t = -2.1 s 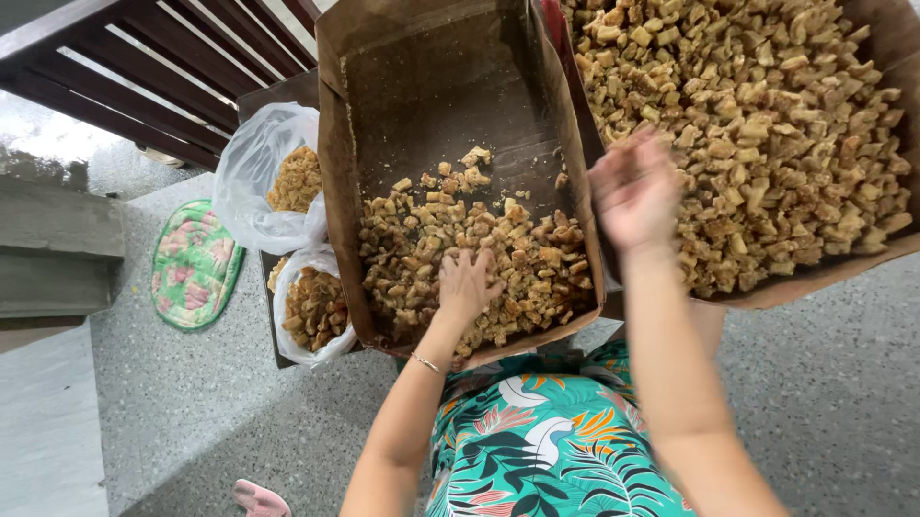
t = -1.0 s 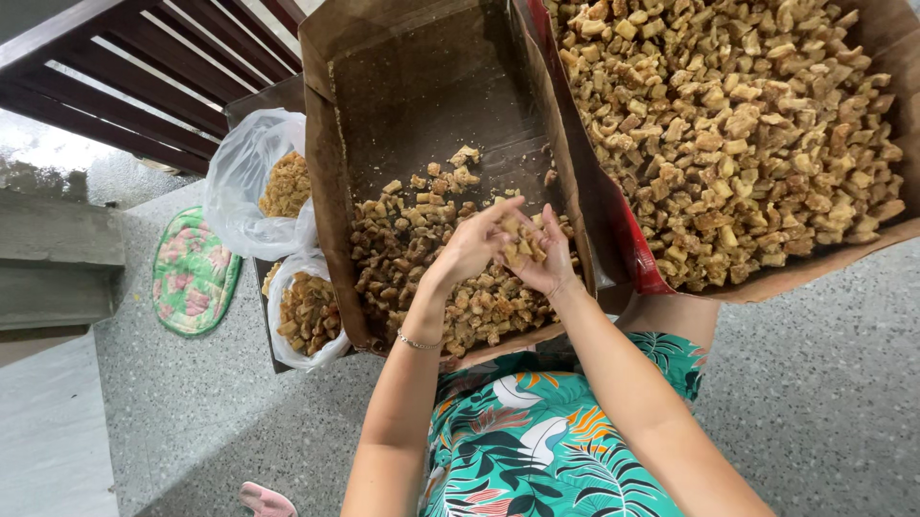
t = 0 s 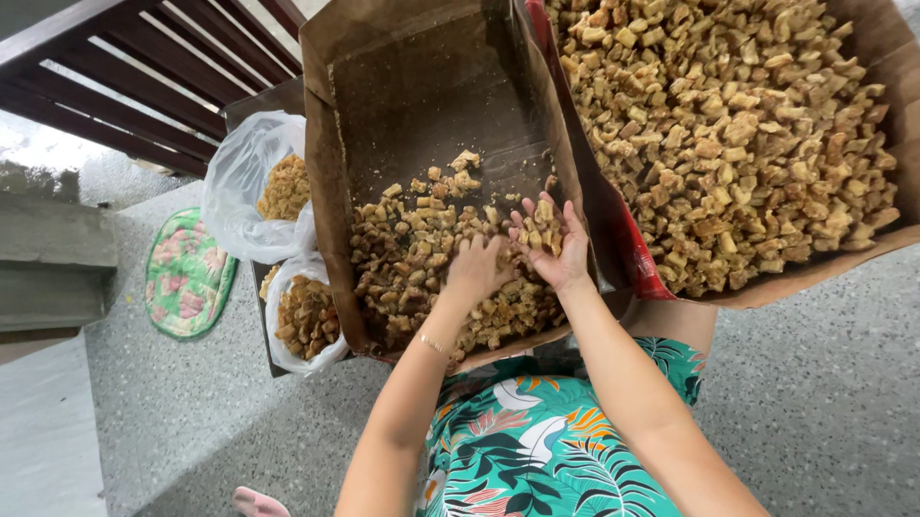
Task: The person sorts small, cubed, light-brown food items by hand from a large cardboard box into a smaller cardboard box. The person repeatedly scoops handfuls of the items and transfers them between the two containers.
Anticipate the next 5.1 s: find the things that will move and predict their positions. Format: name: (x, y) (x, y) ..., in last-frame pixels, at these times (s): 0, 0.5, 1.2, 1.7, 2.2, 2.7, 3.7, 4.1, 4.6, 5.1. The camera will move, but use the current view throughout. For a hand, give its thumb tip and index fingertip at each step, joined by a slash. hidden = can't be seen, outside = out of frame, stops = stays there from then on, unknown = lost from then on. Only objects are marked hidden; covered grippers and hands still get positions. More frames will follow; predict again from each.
handful of light-brown food cubes: (542, 230) (532, 234) (530, 239) (525, 247) (522, 246) (525, 249) (524, 249) (531, 244) (517, 255) (520, 256)
left hand: (510, 273)/(499, 243) (490, 275)/(499, 247) (505, 236)/(511, 219) (516, 228)/(506, 217) (519, 231)/(505, 218) (519, 232)/(511, 219) (515, 232)/(511, 226) (483, 221)/(502, 216) (499, 218)/(501, 206) (510, 231)/(516, 223)
right hand: (571, 203)/(545, 194) (553, 205)/(530, 198) (554, 207)/(520, 202) (546, 214)/(515, 216) (527, 220)/(517, 220) (527, 220)/(519, 222) (528, 221)/(523, 225) (546, 214)/(525, 216) (518, 229)/(506, 224) (522, 223)/(510, 221)

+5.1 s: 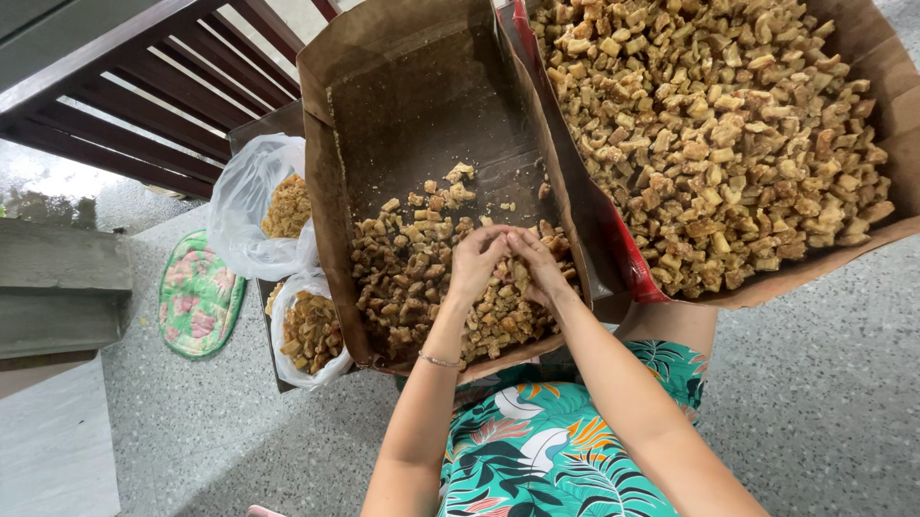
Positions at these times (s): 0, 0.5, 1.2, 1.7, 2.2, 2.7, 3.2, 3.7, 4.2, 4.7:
handful of light-brown food cubes: (513, 264) (529, 250) (526, 253) (524, 251) (711, 134) hidden hidden hidden hidden hidden
left hand: (501, 240)/(507, 233) (510, 246)/(518, 230) (470, 228)/(493, 217) (492, 240)/(493, 222) (533, 324)/(521, 274) (521, 276)/(514, 266) (483, 200)/(475, 185) (478, 236)/(489, 229) (462, 251)/(460, 239) (492, 253)/(489, 238)
right hand: (513, 232)/(502, 231) (544, 225)/(516, 216) (539, 224)/(517, 219) (540, 227)/(517, 223) (725, 103)/(713, 108) (542, 230)/(525, 217) (539, 250)/(539, 225) (532, 210)/(529, 194) (515, 241)/(497, 233) (528, 225)/(490, 230)

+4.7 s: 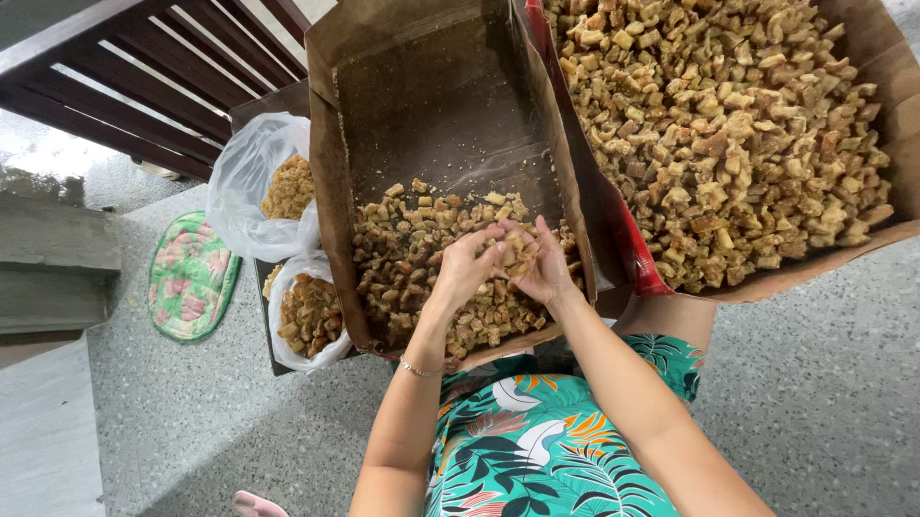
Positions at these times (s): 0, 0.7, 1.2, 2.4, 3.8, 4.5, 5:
handful of light-brown food cubes: (519, 253) (522, 258) (515, 251) (525, 252) (674, 165) hidden hidden
left hand: (504, 245)/(501, 230) (511, 256)/(511, 241) (504, 250)/(498, 247) (501, 249)/(524, 230) (483, 231)/(483, 207) (512, 216)/(510, 210) (518, 220)/(529, 219)
right hand: (542, 218)/(502, 222) (531, 224)/(504, 227) (529, 228)/(502, 233) (546, 221)/(510, 220) (698, 129)/(671, 152) (562, 198)/(557, 191) (545, 204)/(511, 206)

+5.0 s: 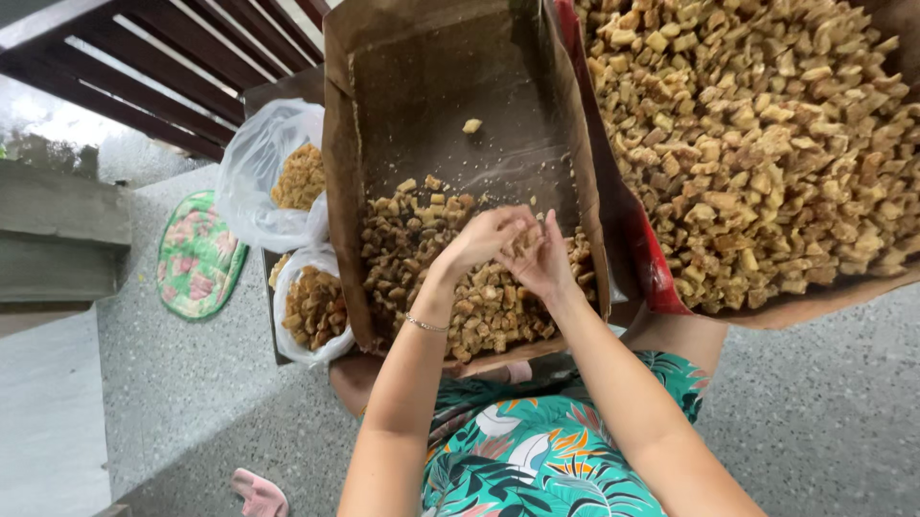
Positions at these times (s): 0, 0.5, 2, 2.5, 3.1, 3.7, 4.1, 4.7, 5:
handful of light-brown food cubes: (526, 241) (545, 241) (533, 233) (532, 238) (519, 244) (531, 236) stops
left hand: (523, 224)/(534, 223) (477, 219)/(456, 184) (502, 228)/(514, 215) (509, 229)/(529, 210) (504, 239)/(508, 214) (518, 248)/(524, 224) (388, 192)/(380, 175) (452, 212)/(451, 214) (493, 225)/(503, 233)
right hand: (551, 208)/(517, 208) (558, 215)/(545, 213) (557, 215)/(526, 203) (559, 212)/(519, 214) (526, 221)/(509, 217) (547, 210)/(514, 202) (576, 210)/(525, 207) (574, 209)/(530, 204) (573, 211)/(521, 203)

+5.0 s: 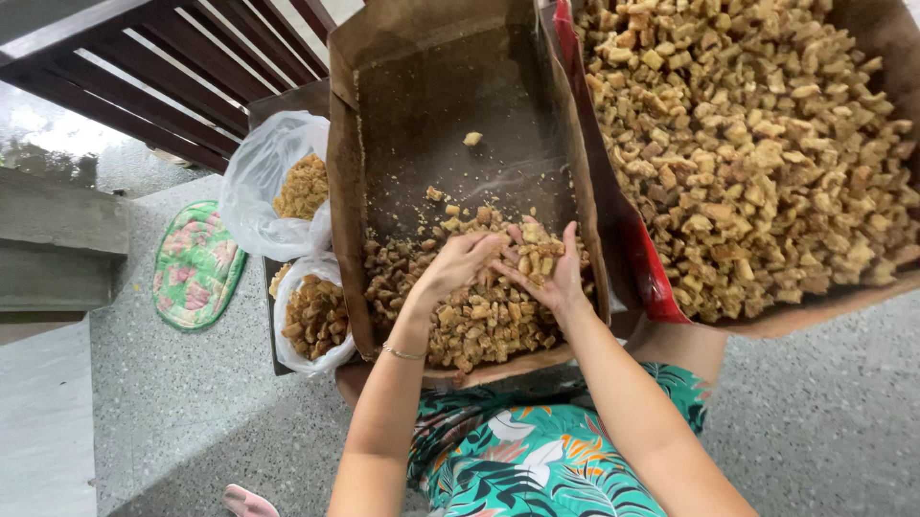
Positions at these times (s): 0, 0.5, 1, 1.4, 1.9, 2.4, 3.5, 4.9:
left hand: (499, 237)/(508, 245) (512, 207)/(527, 214) (532, 212)/(552, 215) (476, 210)/(483, 210) (436, 197)/(434, 179) (474, 142)/(481, 128) (491, 295)/(473, 258) (551, 292)/(545, 247)
right hand: (577, 224)/(525, 215) (573, 221)/(515, 218) (563, 224)/(517, 225) (562, 223)/(523, 217) (550, 231)/(526, 232) (552, 224)/(519, 221) (563, 220)/(534, 213) (567, 219)/(565, 207)

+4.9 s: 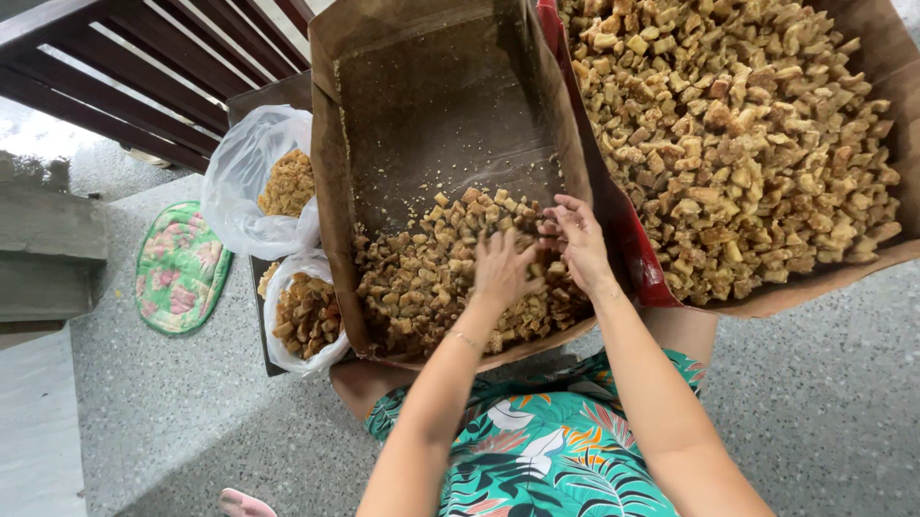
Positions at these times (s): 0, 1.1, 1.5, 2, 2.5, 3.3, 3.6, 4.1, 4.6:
handful of light-brown food cubes: hidden (522, 245) (522, 243) (531, 248) (533, 247) (545, 238) (544, 242) (535, 256) (530, 250)
left hand: (545, 284)/(537, 240) (527, 237)/(526, 224) (504, 227)/(512, 225) (501, 204)/(510, 199) (493, 230)/(504, 212) (521, 300)/(513, 247) (456, 281)/(448, 270) (538, 243)/(542, 238) (520, 202)/(537, 200)
right hand: (559, 211)/(556, 199) (558, 216)/(516, 213) (550, 222)/(516, 219) (553, 218)/(508, 221) (561, 217)/(517, 210) (577, 213)/(551, 199) (573, 215)/(547, 202) (556, 218)/(519, 210) (556, 217)/(519, 213)

